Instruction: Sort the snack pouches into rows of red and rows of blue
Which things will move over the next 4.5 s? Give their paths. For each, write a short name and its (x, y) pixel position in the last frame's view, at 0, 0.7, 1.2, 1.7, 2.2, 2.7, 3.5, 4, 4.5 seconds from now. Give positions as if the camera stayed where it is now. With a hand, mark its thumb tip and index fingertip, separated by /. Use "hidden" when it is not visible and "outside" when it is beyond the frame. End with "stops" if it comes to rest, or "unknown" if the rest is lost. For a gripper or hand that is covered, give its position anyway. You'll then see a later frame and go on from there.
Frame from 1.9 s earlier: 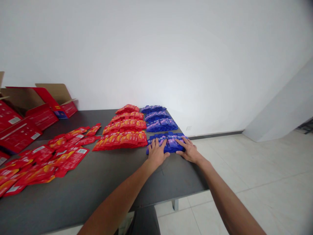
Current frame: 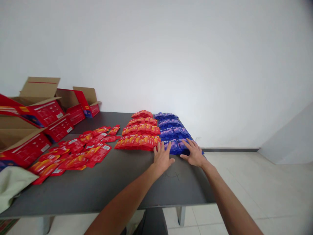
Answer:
red snack pouch: (100, 153) (100, 153) (101, 151) (107, 156) (120, 163) (128, 164) (129, 167) (129, 162) (125, 168)
left hand: (174, 160)/(170, 142) (126, 163)/(123, 150) (101, 159)/(100, 152) (99, 163)/(104, 159) (113, 160)/(115, 161) (124, 158)/(124, 157) (124, 163)/(128, 164) (128, 169)/(134, 159) (115, 160)/(117, 153)
right hand: (182, 155)/(183, 140) (132, 161)/(132, 150) (111, 164)/(109, 156) (111, 165)/(107, 154) (125, 160)/(123, 162) (133, 165)/(134, 165) (133, 170)/(132, 170) (130, 170)/(129, 160) (131, 171)/(130, 161)

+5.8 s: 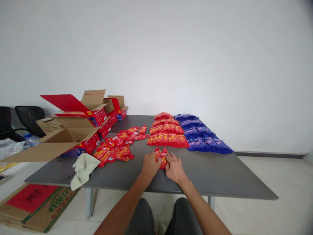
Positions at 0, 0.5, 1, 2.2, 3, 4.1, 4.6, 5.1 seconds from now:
red snack pouch: (164, 159) (166, 159) (178, 160) (190, 158) (193, 159) stops
red snack pouch: (157, 156) (160, 157) (172, 158) (184, 156) stops
red snack pouch: (124, 151) (124, 151) (124, 151) (124, 151) (124, 151) (135, 154) (155, 157) (176, 157)
left hand: (159, 158)/(158, 157) (160, 165)/(164, 157) (176, 170)/(178, 159) (190, 167)/(191, 158) (146, 156)/(147, 149) (136, 160)/(137, 156) (152, 158)/(151, 155) (172, 158)/(174, 157)
right hand: (168, 165)/(164, 156) (167, 166)/(164, 157) (180, 171)/(178, 160) (193, 168)/(189, 157) (152, 158)/(150, 152) unknown

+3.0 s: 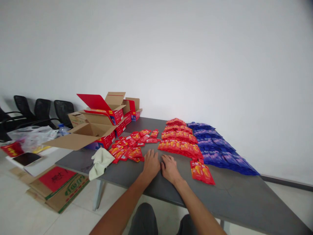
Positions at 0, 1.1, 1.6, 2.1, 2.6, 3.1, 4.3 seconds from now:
red snack pouch: (136, 152) (147, 156) (166, 163) (188, 168) (192, 168) (195, 170) (194, 169)
left hand: (158, 161)/(158, 154) (147, 162)/(149, 159) (164, 164)/(162, 161) (184, 168)/(186, 167) (188, 171)/(191, 172) (195, 178)/(198, 169) (165, 170)/(168, 159)

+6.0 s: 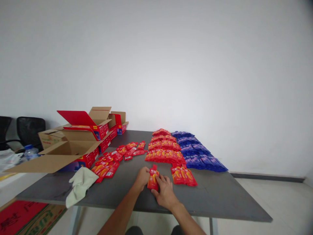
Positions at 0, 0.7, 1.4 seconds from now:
red snack pouch: (154, 179) (170, 173) (173, 175)
left hand: (153, 174)/(151, 173) (169, 181)/(171, 175) (173, 184)/(173, 172)
right hand: (153, 191)/(155, 177) (172, 182)/(171, 172) (176, 185)/(176, 172)

